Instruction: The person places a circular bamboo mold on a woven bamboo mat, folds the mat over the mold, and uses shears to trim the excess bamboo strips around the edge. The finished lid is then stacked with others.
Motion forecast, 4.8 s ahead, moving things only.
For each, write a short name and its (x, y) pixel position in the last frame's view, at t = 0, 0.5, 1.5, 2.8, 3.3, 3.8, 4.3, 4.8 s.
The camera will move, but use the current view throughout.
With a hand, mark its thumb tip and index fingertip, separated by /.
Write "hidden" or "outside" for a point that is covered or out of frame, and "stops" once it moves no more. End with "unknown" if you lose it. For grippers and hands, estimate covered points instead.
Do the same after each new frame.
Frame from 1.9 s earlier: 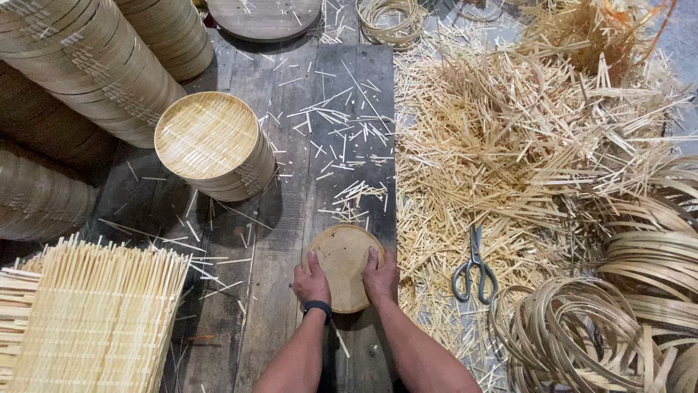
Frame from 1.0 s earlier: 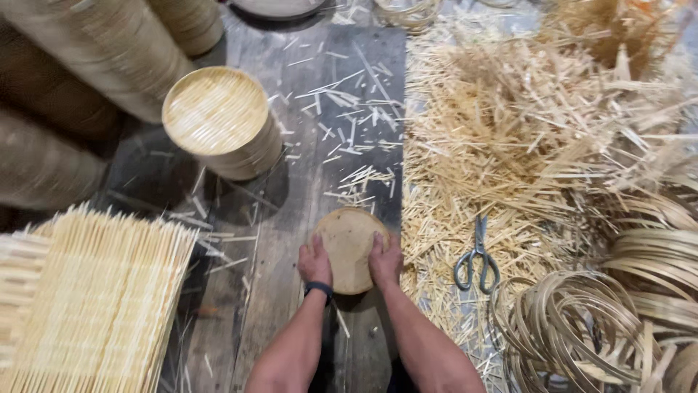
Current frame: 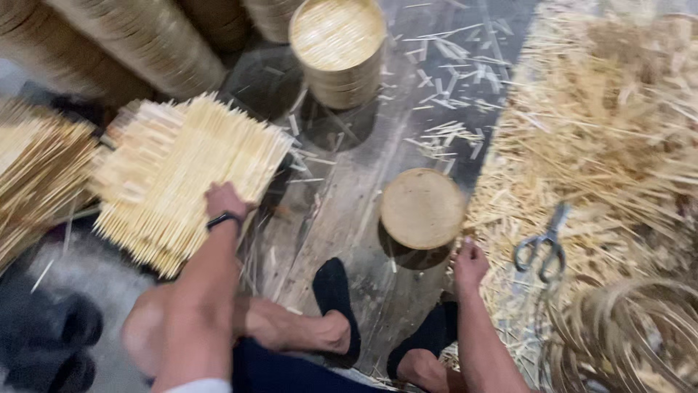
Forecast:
woven bamboo mat: (199, 183) (235, 150) (406, 219) (408, 216) (410, 211) (405, 215) (407, 216) (411, 220)
thin bamboo ring: hidden hidden hidden hidden hidden (621, 352) outside (475, 230)
left hand: (252, 208)/(222, 190) (278, 180)/(260, 157) (384, 236)/(372, 207) (383, 251)/(408, 231) (386, 252)/(409, 229) (386, 258)/(404, 231) (389, 258)/(406, 230) (427, 169)/(438, 185)
right hand: (460, 238)/(457, 244) (461, 233)/(453, 240) (451, 250)/(453, 244) (428, 239)/(446, 234) (439, 237)/(458, 233) (601, 359)/(615, 360) (682, 379)/(695, 379) (557, 276)/(546, 257)

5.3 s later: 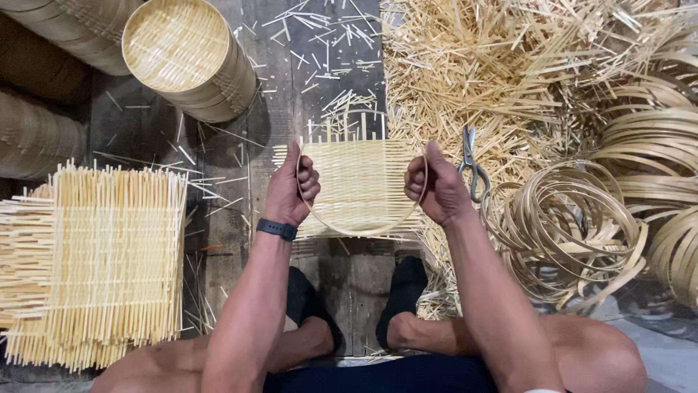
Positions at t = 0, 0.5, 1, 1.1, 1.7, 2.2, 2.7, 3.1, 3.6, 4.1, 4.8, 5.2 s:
woven bamboo mat: (356, 187) (356, 187) (356, 187) (356, 187) (356, 187) (356, 187) (356, 187) (338, 183) (343, 165) (339, 173) (342, 184) (340, 181)
thin bamboo ring: (362, 180) (352, 179) (339, 176) (339, 180) (339, 192) (340, 193) (342, 195) (340, 191) (345, 180) (341, 181) (342, 191) (341, 187)
left hand: (289, 144)/(306, 165) (287, 160)/(292, 185) (282, 175)/(289, 172) (290, 178)/(288, 173) (297, 192)/(293, 192) (298, 195)/(292, 190) (299, 193)/(294, 188) (311, 164)/(306, 156) (331, 141)/(333, 137) (334, 138)/(332, 142) (336, 145)/(332, 153) (320, 141)/(310, 136)
right hand: (434, 142)/(420, 171) (424, 147)/(417, 175) (390, 164)/(390, 162) (383, 170)/(386, 165) (381, 184)/(384, 180) (383, 186)/(386, 181) (385, 186)/(388, 182) (352, 203)/(358, 174) (324, 218)/(323, 186) (347, 139)/(345, 138) (357, 138)/(361, 159) (327, 137)/(334, 143)

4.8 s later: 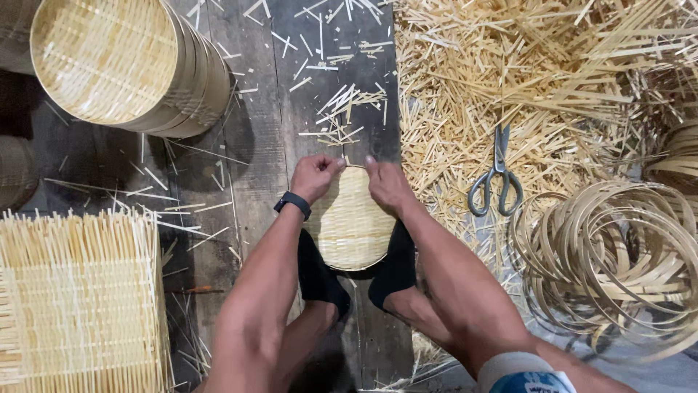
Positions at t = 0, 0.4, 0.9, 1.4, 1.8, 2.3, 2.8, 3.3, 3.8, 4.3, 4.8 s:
round wooden mold: hidden hidden hidden hidden (367, 221) (365, 213) (364, 204) (362, 208) (377, 206) (388, 234) (383, 236)
woven bamboo mat: (351, 218) (349, 221) (348, 216) (392, 223) (376, 228) (375, 218) (369, 208) (363, 209) (380, 211) (386, 245) (380, 246)
thin bamboo ring: (351, 218) (350, 218) (350, 214) (387, 207) (367, 222) (364, 217) (361, 210) (360, 215) (374, 212) (381, 239) (376, 241)
metal shears: (497, 171) (497, 171) (497, 171) (497, 171) (504, 171) (487, 191) (455, 220) (548, 10) (493, 195) (469, 225) (451, 221)
left hand: (341, 161)/(337, 168) (322, 160)/(309, 152) (313, 179)/(307, 183) (380, 219)/(378, 214) (350, 258)/(346, 233) (383, 223)/(356, 193) (383, 212)/(368, 196) (382, 217)/(363, 208) (401, 211)/(365, 188) (390, 254)/(369, 209) (391, 259)/(364, 214)
right hand: (368, 156)/(372, 175) (331, 160)/(339, 159) (334, 151)/(345, 161) (588, 216)/(586, 214) (497, 196)/(512, 185) (487, 221)/(486, 216) (470, 221)/(467, 215) (552, 17)/(553, 22) (483, 212)/(505, 221) (455, 253)/(461, 254) (443, 245)/(458, 251)

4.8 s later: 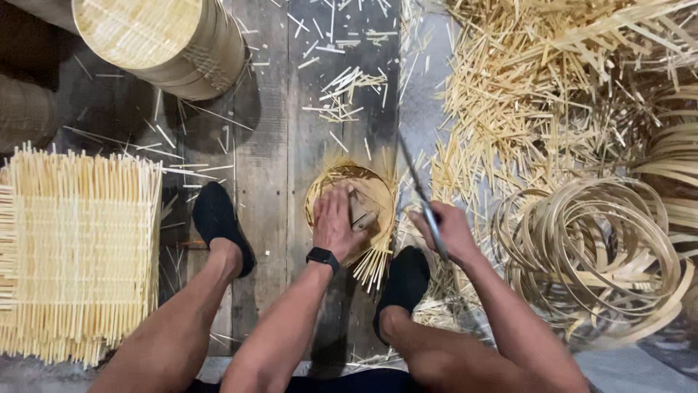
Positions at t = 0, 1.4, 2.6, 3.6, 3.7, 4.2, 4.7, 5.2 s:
metal shears: (423, 199) (422, 198) (404, 188) (406, 192) (400, 189) stops
left hand: (364, 231)/(342, 184) (363, 231)/(361, 178) (359, 240)/(358, 186) (374, 226)/(340, 196) (376, 230)/(352, 199) (366, 234)/(328, 191) (363, 240)/(345, 186) (371, 233)/(361, 185)
right hand: (412, 217)/(427, 228) (428, 204)/(444, 198) (416, 198)/(431, 186) (414, 212)/(435, 200) (407, 209)/(426, 191) (409, 206)/(424, 188) (410, 194)/(424, 187) (410, 196)/(426, 182)

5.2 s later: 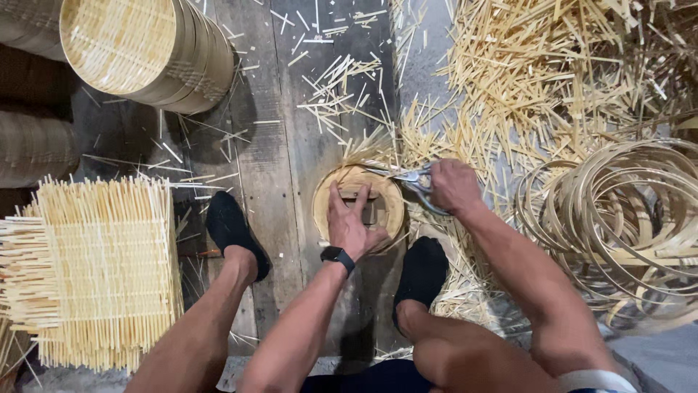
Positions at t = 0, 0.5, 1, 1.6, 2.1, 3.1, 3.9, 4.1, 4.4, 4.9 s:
round wooden mold: (363, 209) (364, 208) (366, 208) (365, 209) (364, 210) (371, 219) (364, 205) (366, 203) (362, 199) (386, 204)
woven bamboo mat: (360, 207) (361, 208) (361, 209) (360, 210) (361, 210) (371, 218) (364, 205) (366, 203) (360, 196) (378, 195)
thin bamboo ring: (360, 207) (361, 208) (361, 209) (360, 210) (361, 210) (371, 218) (364, 205) (366, 203) (360, 196) (378, 195)
metal shears: (410, 177) (416, 179) (418, 177) (415, 175) (482, 140) (488, 134) stops
left hand: (383, 231)/(367, 182) (375, 245)/(381, 195) (390, 226)/(358, 183) (385, 234)/(374, 188) (375, 211)/(360, 170) (320, 192)/(317, 195) (336, 232)/(343, 227) (341, 233)/(348, 228) (327, 222)/(326, 212) (358, 200)/(360, 186)
right hand: (425, 185)/(441, 169) (431, 182)/(444, 175) (426, 191)/(445, 170) (424, 189)/(439, 169) (459, 160)/(475, 159) (410, 218)/(413, 218) (403, 226)/(402, 230) (401, 225)/(401, 229) (443, 201)/(437, 203) (388, 219)/(385, 205)

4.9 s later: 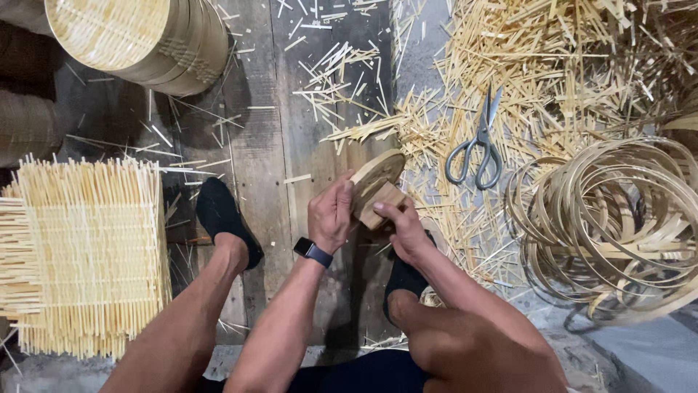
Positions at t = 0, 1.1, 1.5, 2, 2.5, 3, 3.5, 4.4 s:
round wooden mold: (376, 189) (450, 166) (450, 167) (449, 168) (453, 169) (448, 165) (423, 161) (337, 183)
woven bamboo mat: (369, 180) (335, 153) outside outside (113, 1) stops
thin bamboo ring: (369, 180) (335, 153) outside outside (113, 1) stops
woven bamboo mat: (93, 247) (93, 247) (93, 247) (93, 247) (93, 247) (93, 247) (93, 247) (82, 263)
left hand: (349, 183)/(350, 171) (329, 211)/(336, 189) (148, 64)/(150, 45) (145, 48)/(151, 43) (183, 55)/(179, 18) (232, 88)/(232, 68) (227, 108)/(231, 90) (164, 247)/(103, 244)
right hand: (378, 204)/(375, 192) (435, 174)/(480, 141) (436, 176)/(480, 143) (437, 175)/(479, 142) (437, 178)/(482, 144) (433, 186)/(473, 146) (444, 173)/(451, 146) (393, 205)/(389, 207)

